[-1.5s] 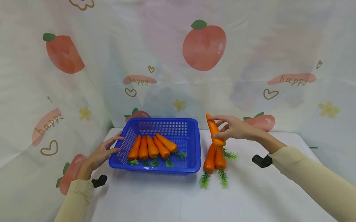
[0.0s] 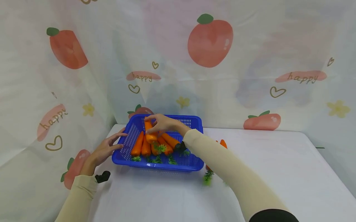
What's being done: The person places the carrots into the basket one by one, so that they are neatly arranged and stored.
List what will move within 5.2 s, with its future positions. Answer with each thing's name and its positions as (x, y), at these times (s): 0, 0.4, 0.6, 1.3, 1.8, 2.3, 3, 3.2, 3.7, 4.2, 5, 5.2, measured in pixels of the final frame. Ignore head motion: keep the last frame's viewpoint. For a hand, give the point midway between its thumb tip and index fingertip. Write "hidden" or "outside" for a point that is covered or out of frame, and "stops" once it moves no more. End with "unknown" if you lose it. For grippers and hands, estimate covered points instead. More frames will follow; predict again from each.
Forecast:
orange toy carrot with green leaves: (150, 133) (142, 138) stops
orange toy carrot with green leaves: (224, 144) (224, 144) (224, 144) (224, 144) (224, 144) (224, 144) (224, 144) (224, 144) (224, 144) (224, 144) (224, 144) (227, 154)
right hand: (151, 126) (144, 131) (143, 134) (142, 136) (143, 135) (147, 135) (172, 134) (182, 134) (214, 135) (227, 139) (226, 145) (226, 147)

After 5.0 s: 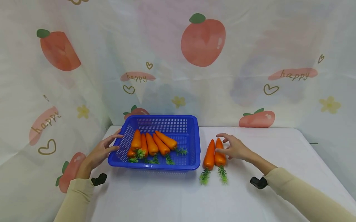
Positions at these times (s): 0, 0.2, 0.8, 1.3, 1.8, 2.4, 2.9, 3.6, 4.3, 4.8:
orange toy carrot with green leaves: (220, 154) (220, 153) (221, 155) (221, 155) (221, 155) (224, 150) (226, 136) (221, 124) (182, 122) (158, 128)
right hand: (222, 143) (222, 146) (222, 148) (222, 148) (222, 148) (224, 144) (227, 131) (222, 120) (183, 118) (160, 124)

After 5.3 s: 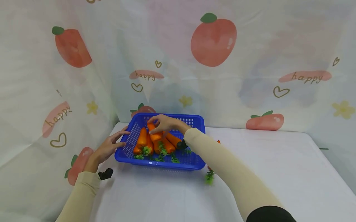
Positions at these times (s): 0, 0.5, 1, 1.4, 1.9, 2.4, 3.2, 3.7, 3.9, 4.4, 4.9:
orange toy carrot with green leaves: (211, 168) (211, 168) (211, 168) (211, 168) (211, 168) (211, 168) (211, 168) (211, 168) (211, 168) (211, 168) (223, 159)
right hand: (155, 128) (153, 133) (152, 134) (152, 133) (153, 132) (155, 129) (194, 125) (220, 132) (222, 135) (222, 144) (220, 149)

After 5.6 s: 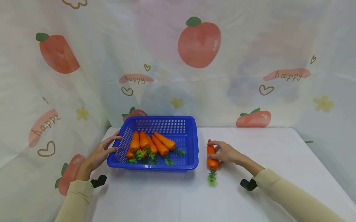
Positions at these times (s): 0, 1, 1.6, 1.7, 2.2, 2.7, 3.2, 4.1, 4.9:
orange toy carrot with green leaves: (212, 156) (212, 156) (212, 156) (213, 155) (216, 142) (217, 129) (215, 125) (179, 123) (156, 134)
right hand: (214, 151) (213, 151) (214, 150) (214, 149) (218, 137) (220, 125) (217, 121) (179, 120) (158, 131)

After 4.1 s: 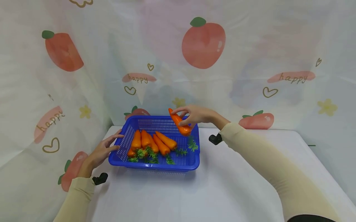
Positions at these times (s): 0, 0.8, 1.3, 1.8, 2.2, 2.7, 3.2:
orange toy carrot with green leaves: (181, 123) (158, 134) (157, 138) (156, 139) stops
right hand: (181, 120) (159, 131) (158, 134) stops

